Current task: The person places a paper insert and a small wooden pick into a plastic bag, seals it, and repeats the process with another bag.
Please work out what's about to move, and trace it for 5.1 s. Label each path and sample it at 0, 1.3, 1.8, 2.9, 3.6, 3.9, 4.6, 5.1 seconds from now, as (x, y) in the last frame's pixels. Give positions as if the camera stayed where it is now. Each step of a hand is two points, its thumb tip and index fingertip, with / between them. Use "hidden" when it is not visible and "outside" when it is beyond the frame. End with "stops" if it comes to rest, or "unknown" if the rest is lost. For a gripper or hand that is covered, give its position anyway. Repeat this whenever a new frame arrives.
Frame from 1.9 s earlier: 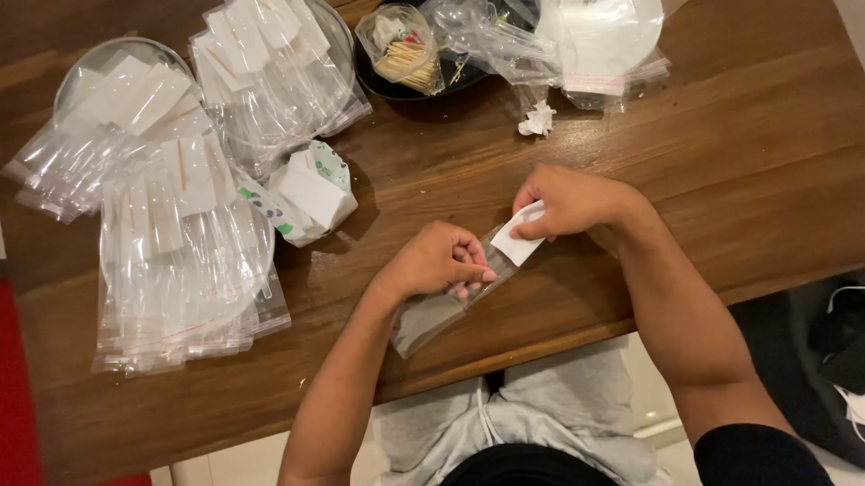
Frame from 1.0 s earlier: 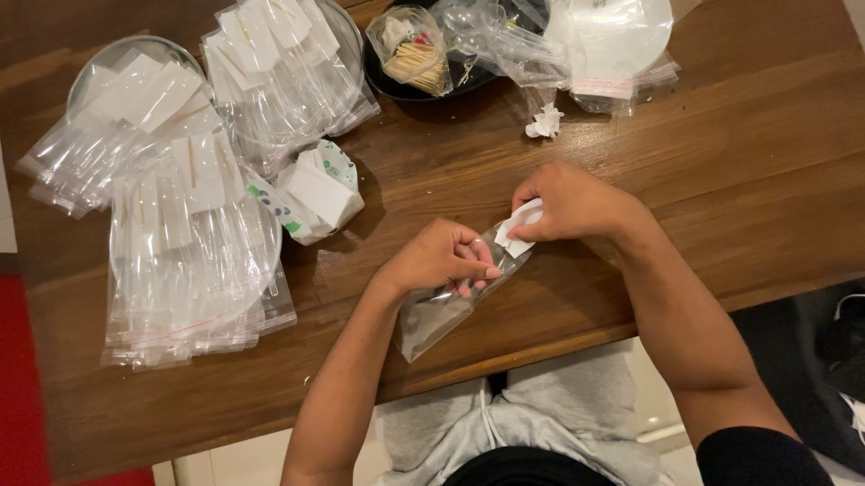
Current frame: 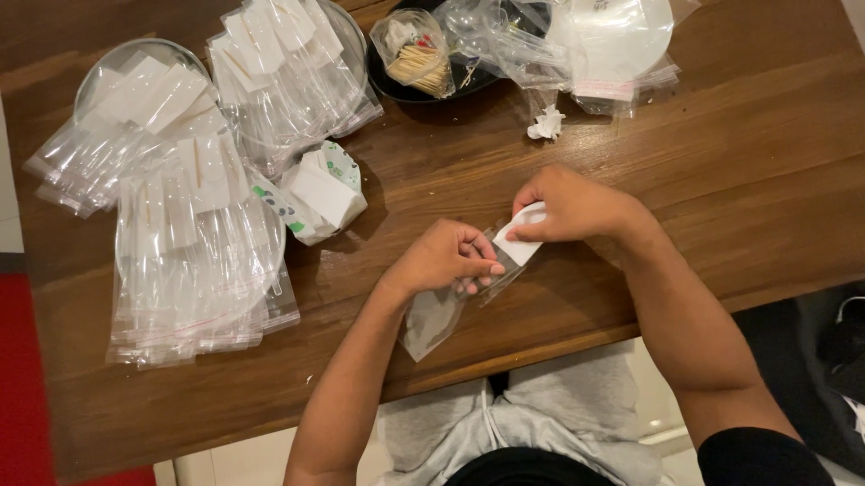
narrow clear plastic bag: (453, 298) (453, 301) (452, 299) (454, 304) (453, 303) (455, 302) (469, 295) (494, 305)
left hand: (498, 272)/(495, 264) (497, 261)/(501, 251) (498, 265)/(498, 240) (497, 273)/(499, 212) (497, 271)/(498, 204) (499, 268)/(496, 204) (503, 250)/(506, 212) (504, 234)/(529, 242)
right hand: (517, 238)/(521, 231) (514, 228)/(513, 215) (522, 233)/(518, 222) (510, 238)/(503, 230) (506, 239)/(501, 234) (503, 232)/(507, 238) (506, 240)/(504, 236) (504, 234)/(502, 234)

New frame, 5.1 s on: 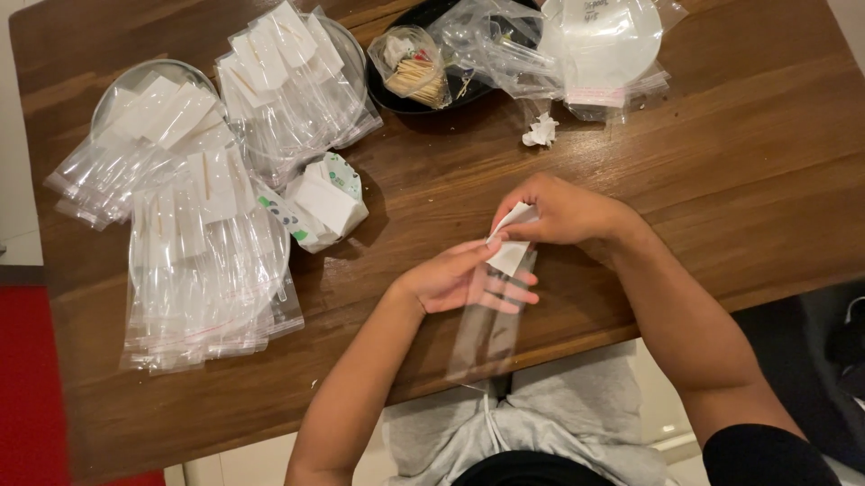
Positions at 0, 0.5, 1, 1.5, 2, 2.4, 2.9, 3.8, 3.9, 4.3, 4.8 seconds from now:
folded white paper napkin: (512, 242) (512, 238) (505, 240) (494, 238) (484, 247) (482, 251) (483, 264) (478, 276) (477, 279) (482, 287) (479, 300)
narrow clear plastic bag: (492, 308) (490, 305) (487, 300) (488, 277) (484, 290) (484, 279) (482, 284) (481, 285) (482, 286) (483, 298) (481, 307)
left hand: (500, 238)/(526, 246) (468, 211)/(531, 250) (468, 205)/(532, 243) (463, 204)/(525, 226) (464, 205)/(522, 221) (459, 203)/(513, 211) (460, 200)/(515, 216) (461, 199)/(506, 203) (463, 201)/(505, 201) (477, 211)/(506, 204) (493, 224)/(512, 205)
right hand: (501, 239)/(498, 238) (504, 232)/(501, 229) (498, 233)/(494, 224) (493, 211)/(485, 181) (484, 223)/(480, 205) (481, 223)/(482, 201) (484, 229)/(472, 210) (481, 251)/(469, 221) (480, 250)/(472, 221) (486, 259)/(479, 233) (495, 266)/(485, 253)

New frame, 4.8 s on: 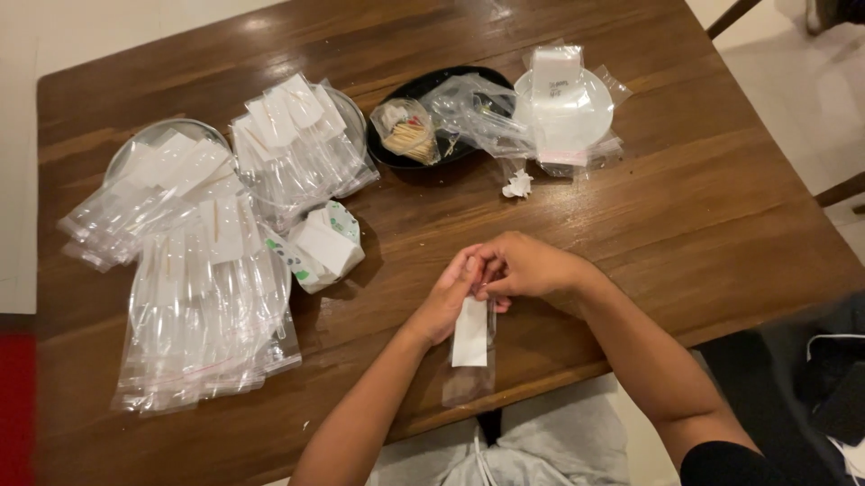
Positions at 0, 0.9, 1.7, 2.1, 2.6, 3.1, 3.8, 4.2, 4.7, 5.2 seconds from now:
folded white paper napkin: (470, 332) (498, 280) (473, 326) (472, 318) stops
narrow clear plastic bag: (472, 339) (494, 260) (469, 288) stops
wooden toothpick: hidden hidden hidden hidden hidden hidden (489, 205) (488, 205) (482, 207) (480, 227)
left hand: (482, 261)/(498, 246) (423, 233)/(485, 242) (455, 248)/(499, 251) (455, 240)/(496, 250) (456, 242)/(496, 251) (448, 241)/(494, 250) stops
right hand: (483, 301)/(474, 289) (508, 250)/(510, 246) (425, 131)/(415, 138) (416, 143)/(422, 129) (417, 145)/(424, 136) (433, 152)/(420, 152) (504, 207)/(506, 195) (498, 197)/(500, 190) (484, 191)/(498, 176) (474, 210)/(481, 197)

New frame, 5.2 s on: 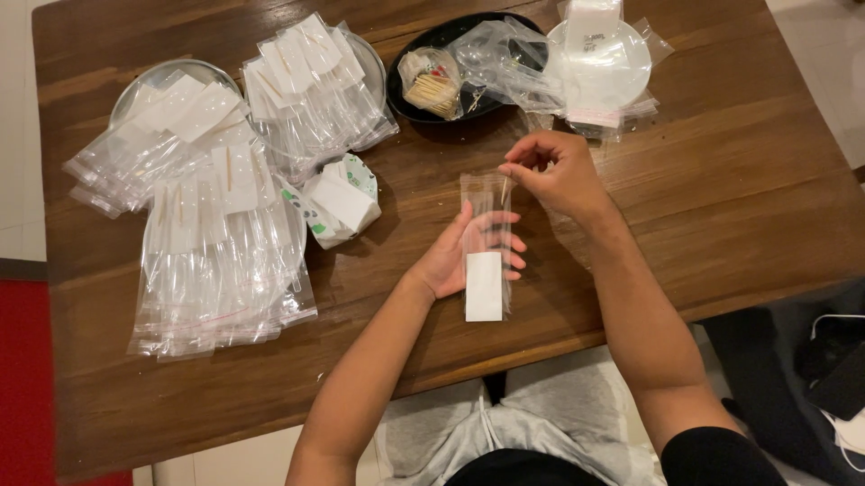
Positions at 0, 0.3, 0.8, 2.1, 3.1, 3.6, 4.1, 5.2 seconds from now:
folded white paper napkin: (484, 286) (482, 289) (482, 288) (447, 301) (455, 283) (500, 313) (438, 244) (414, 241)
narrow clear plastic bag: (485, 247) (486, 249) (486, 257) (464, 277) (469, 255) (507, 282) (454, 201) (429, 208)
wooden toothpick: (503, 190) (501, 205) (501, 220) (484, 263) (487, 246) hidden hidden (425, 242)
left hand: (465, 201)/(519, 219) (470, 202)/(518, 219) (477, 204)/(515, 218) (485, 223)/(499, 252) (471, 211)/(500, 235) (446, 198)/(464, 202) (444, 201)/(446, 196) (514, 242)/(511, 222)
right hand: (498, 172)/(506, 158) (499, 185)/(502, 175) (502, 198)/(502, 192) (495, 264)/(493, 257) (494, 236)/(491, 227) (519, 262)/(522, 255) (541, 129)/(545, 113) (504, 135)/(525, 106)

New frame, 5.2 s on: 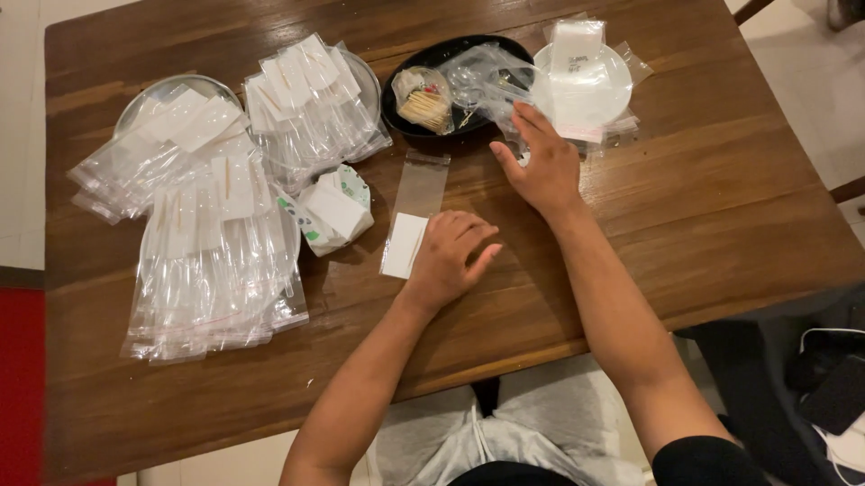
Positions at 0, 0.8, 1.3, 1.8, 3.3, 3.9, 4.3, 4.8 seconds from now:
clear plastic spoon: hidden (580, 141) (412, 209) (471, 200) (454, 215) (458, 213) stops
crumpled white tissue: (523, 158) (523, 158) (523, 158) (519, 165) (461, 197) (466, 196) (476, 178) (481, 177)
left hand: (500, 250)/(497, 230) (487, 242)/(479, 213) (425, 220)/(441, 231) (464, 222)/(477, 209) (454, 222)/(457, 192) (459, 228)/(463, 196) stops
right hand: (490, 147)/(511, 120) (618, 110)/(636, 106) (463, 205)/(479, 203) (517, 173)/(518, 151) (464, 207)/(468, 199) (468, 207)/(468, 200) (469, 185)/(472, 182) (464, 199)/(470, 194)

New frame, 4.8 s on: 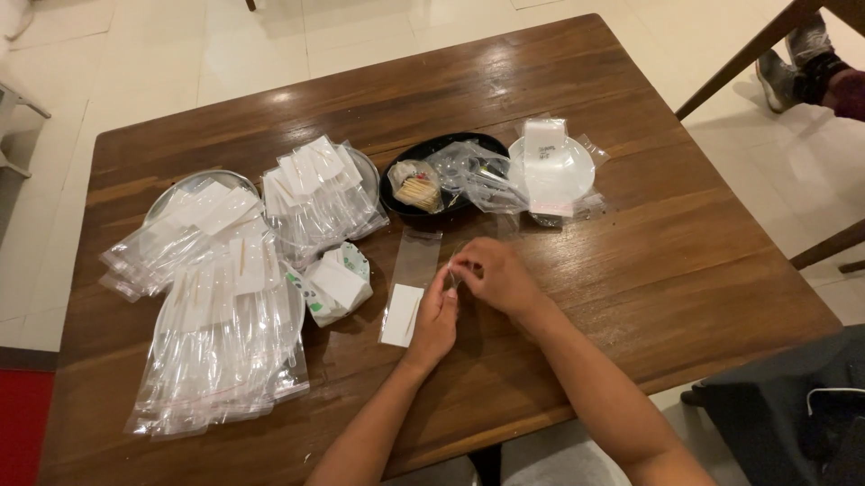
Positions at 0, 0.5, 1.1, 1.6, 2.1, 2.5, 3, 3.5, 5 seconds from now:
left hand: (449, 294)/(453, 264) (455, 286)/(464, 285) (455, 290)/(468, 272) stops
right hand: (452, 270)/(457, 266) (455, 263)/(459, 260) (453, 279)/(457, 275) (461, 260)/(463, 259) (459, 254)/(463, 253) (460, 261)/(462, 257) (458, 257)/(462, 255) (457, 256)/(462, 255) (446, 273)/(450, 269)

